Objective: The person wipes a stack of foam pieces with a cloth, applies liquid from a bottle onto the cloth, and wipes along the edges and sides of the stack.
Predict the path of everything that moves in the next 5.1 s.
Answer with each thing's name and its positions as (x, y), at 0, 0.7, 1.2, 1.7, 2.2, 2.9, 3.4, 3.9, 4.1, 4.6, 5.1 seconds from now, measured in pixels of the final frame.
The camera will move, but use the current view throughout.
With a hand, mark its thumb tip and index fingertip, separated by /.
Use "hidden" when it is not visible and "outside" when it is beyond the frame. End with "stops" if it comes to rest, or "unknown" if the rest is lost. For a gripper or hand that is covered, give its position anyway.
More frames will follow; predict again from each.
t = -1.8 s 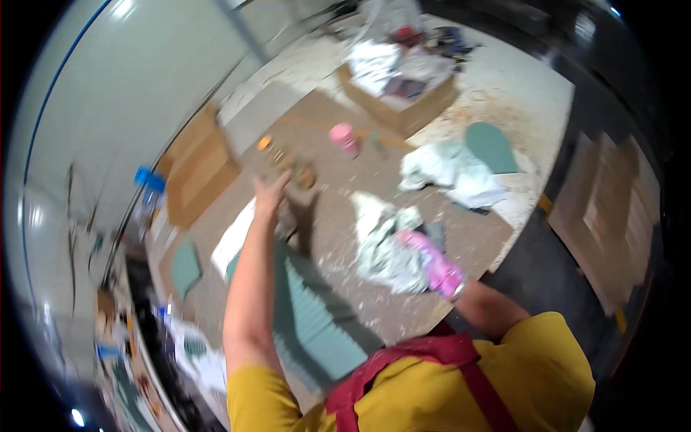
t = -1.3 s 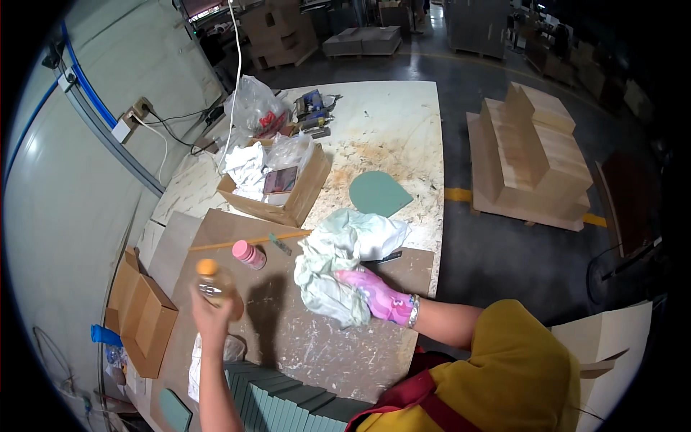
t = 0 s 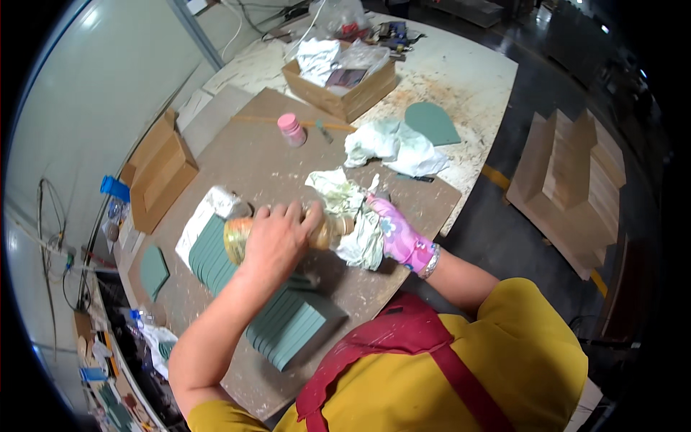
clear plastic bottle with orange cap: (286, 234) (267, 225) (284, 206) (280, 139) (254, 160) stops
green-stained white cloth: (352, 216) (359, 205) (336, 197) (372, 193) (289, 166) (206, 279) (217, 232) (218, 216) (208, 258) (247, 196) (207, 227)
left hand: (299, 229)/(315, 203) (280, 222)/(295, 195) (292, 220)/(303, 185) (295, 140)/(270, 126) (178, 249)/(186, 241) (205, 258)/(208, 250) (201, 254)/(202, 244) (201, 252)/(202, 243) (207, 254)/(201, 248) (197, 253)/(198, 245) (199, 256)/(201, 248)
right hand: (364, 190)/(338, 194) (378, 179)/(357, 175) (354, 176)/(332, 183) (390, 184)/(373, 185) (309, 162)/(296, 149) (214, 268)/(204, 266) (227, 236)/(220, 227) (232, 222)/(223, 213) (222, 254)/(211, 248) (252, 194)/(248, 187) (224, 231)/(211, 223)

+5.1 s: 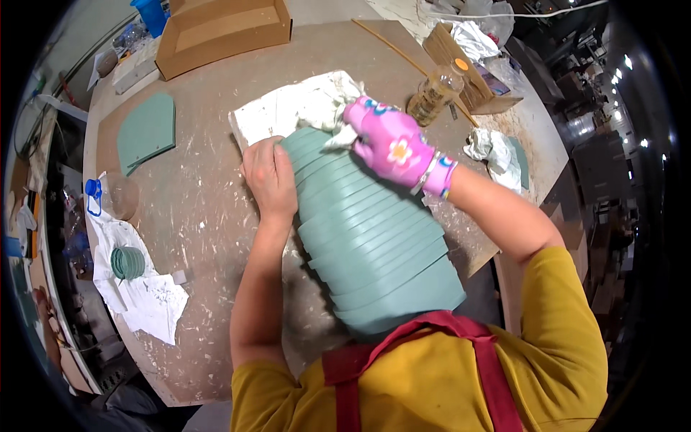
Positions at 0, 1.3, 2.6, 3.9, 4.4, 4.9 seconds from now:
green-stained white cloth: (333, 114) (369, 123) (406, 112) (295, 194) (374, 134) (399, 140)
right hand: (356, 137)/(348, 116) (382, 140)/(385, 120) (423, 110)/(425, 98) (329, 226)/(310, 207) (394, 166)/(393, 145) (405, 160)/(397, 148)

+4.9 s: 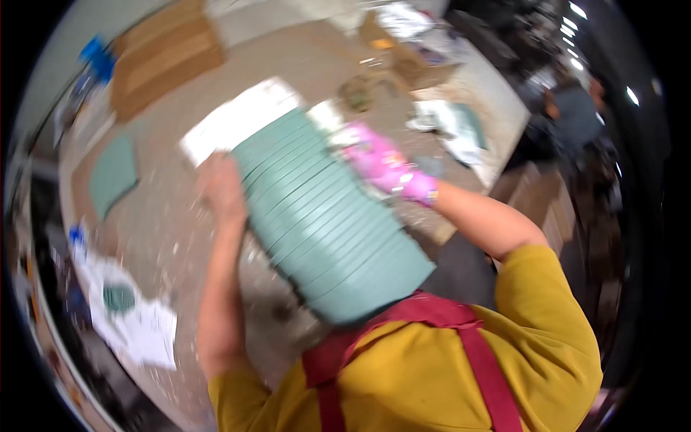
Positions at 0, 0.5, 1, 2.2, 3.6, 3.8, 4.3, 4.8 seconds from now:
green-stained white cloth: (335, 130) (357, 128) (239, 202) (218, 138) (290, 169) (234, 251) (341, 138) (405, 172)
left hand: (227, 161)/(223, 152) (302, 159)/(275, 126) (337, 135)/(316, 118) (204, 160)/(171, 134) (299, 193)/(292, 181) (239, 255)/(229, 249) (308, 94)/(306, 105) (391, 103)/(374, 107)
right hand: (344, 147)/(334, 138) (356, 113)/(340, 107) (251, 180)/(230, 196) (233, 132)/(221, 127) (287, 140)/(271, 114) (280, 137)/(266, 111) (377, 110)/(349, 92) (425, 168)/(402, 155)

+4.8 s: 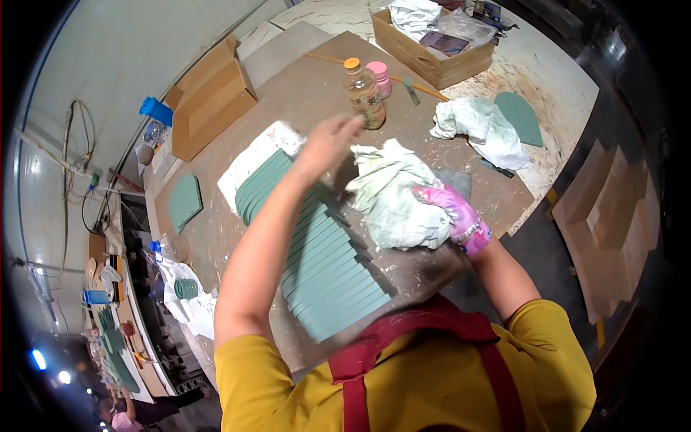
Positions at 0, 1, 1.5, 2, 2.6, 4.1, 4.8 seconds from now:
clear plastic bottle with orange cap: (364, 96) (356, 133) (360, 143) (344, 99) (351, 98) stops
green-stained white cloth: (395, 194) (436, 150) (426, 156) (433, 161) (319, 154) (272, 266) (273, 287)
left hand: (365, 125)/(362, 129) (362, 145)/(381, 110) (369, 150)/(387, 124) (361, 101)/(323, 83) (348, 334)/(289, 314) (300, 284)/(263, 257) (292, 298)/(291, 289)
right hand: (413, 189)/(397, 174) (458, 134)/(436, 128) (448, 134)/(425, 133) (459, 138)/(438, 140) (335, 154)/(320, 149) (291, 281)/(272, 254) (355, 325)/(320, 263)

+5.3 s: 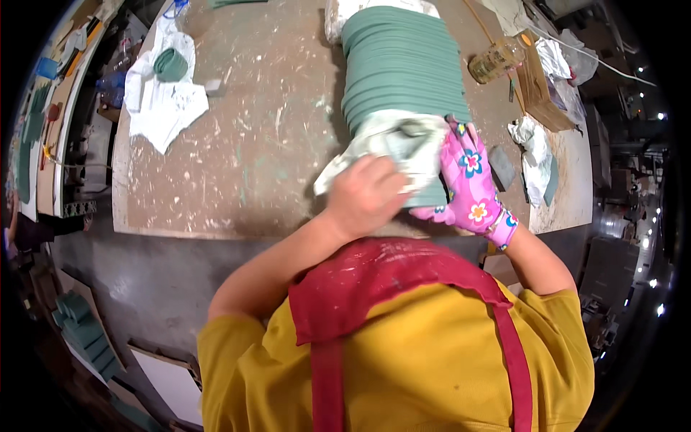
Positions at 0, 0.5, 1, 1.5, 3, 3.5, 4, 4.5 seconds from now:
green-stained white cloth: (391, 148) (328, 164) (334, 155) (326, 95) (327, 79) (360, 89) (332, 86) (356, 76)
left hand: (401, 190)/(397, 180) (344, 181)/(339, 174) (333, 135)/(323, 130) (337, 116)/(334, 95) (343, 69)/(336, 62) (370, 88)/(365, 72) (337, 82)/(332, 74) (358, 80)/(350, 69)

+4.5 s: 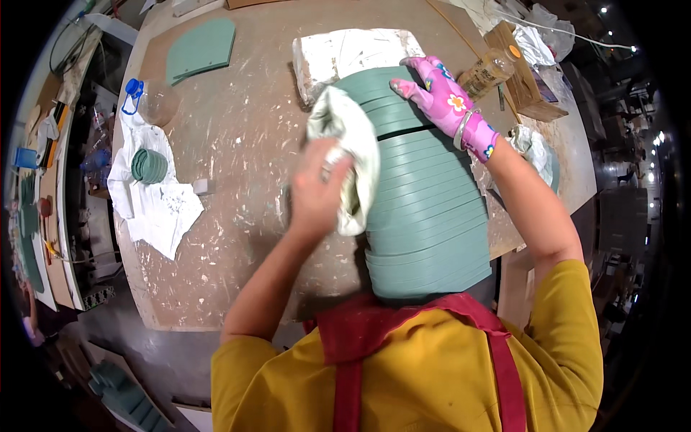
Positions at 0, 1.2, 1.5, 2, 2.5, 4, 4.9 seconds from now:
green-stained white cloth: (347, 153) (368, 75) (320, 99) (331, 106) (334, 115) (326, 147) (397, 111)
left hand: (349, 159)/(338, 145) (384, 92)/(373, 66) (324, 117)/(314, 102) (338, 117)/(326, 96) (337, 108)/(329, 94) (326, 149)/(333, 144) (408, 133)/(406, 109)
right hand: (395, 82)/(412, 59) (389, 92)/(400, 51) (400, 86)/(408, 55) (400, 82)/(402, 52) (392, 59)/(400, 64) (452, 110)/(439, 114) (401, 89)/(397, 47)

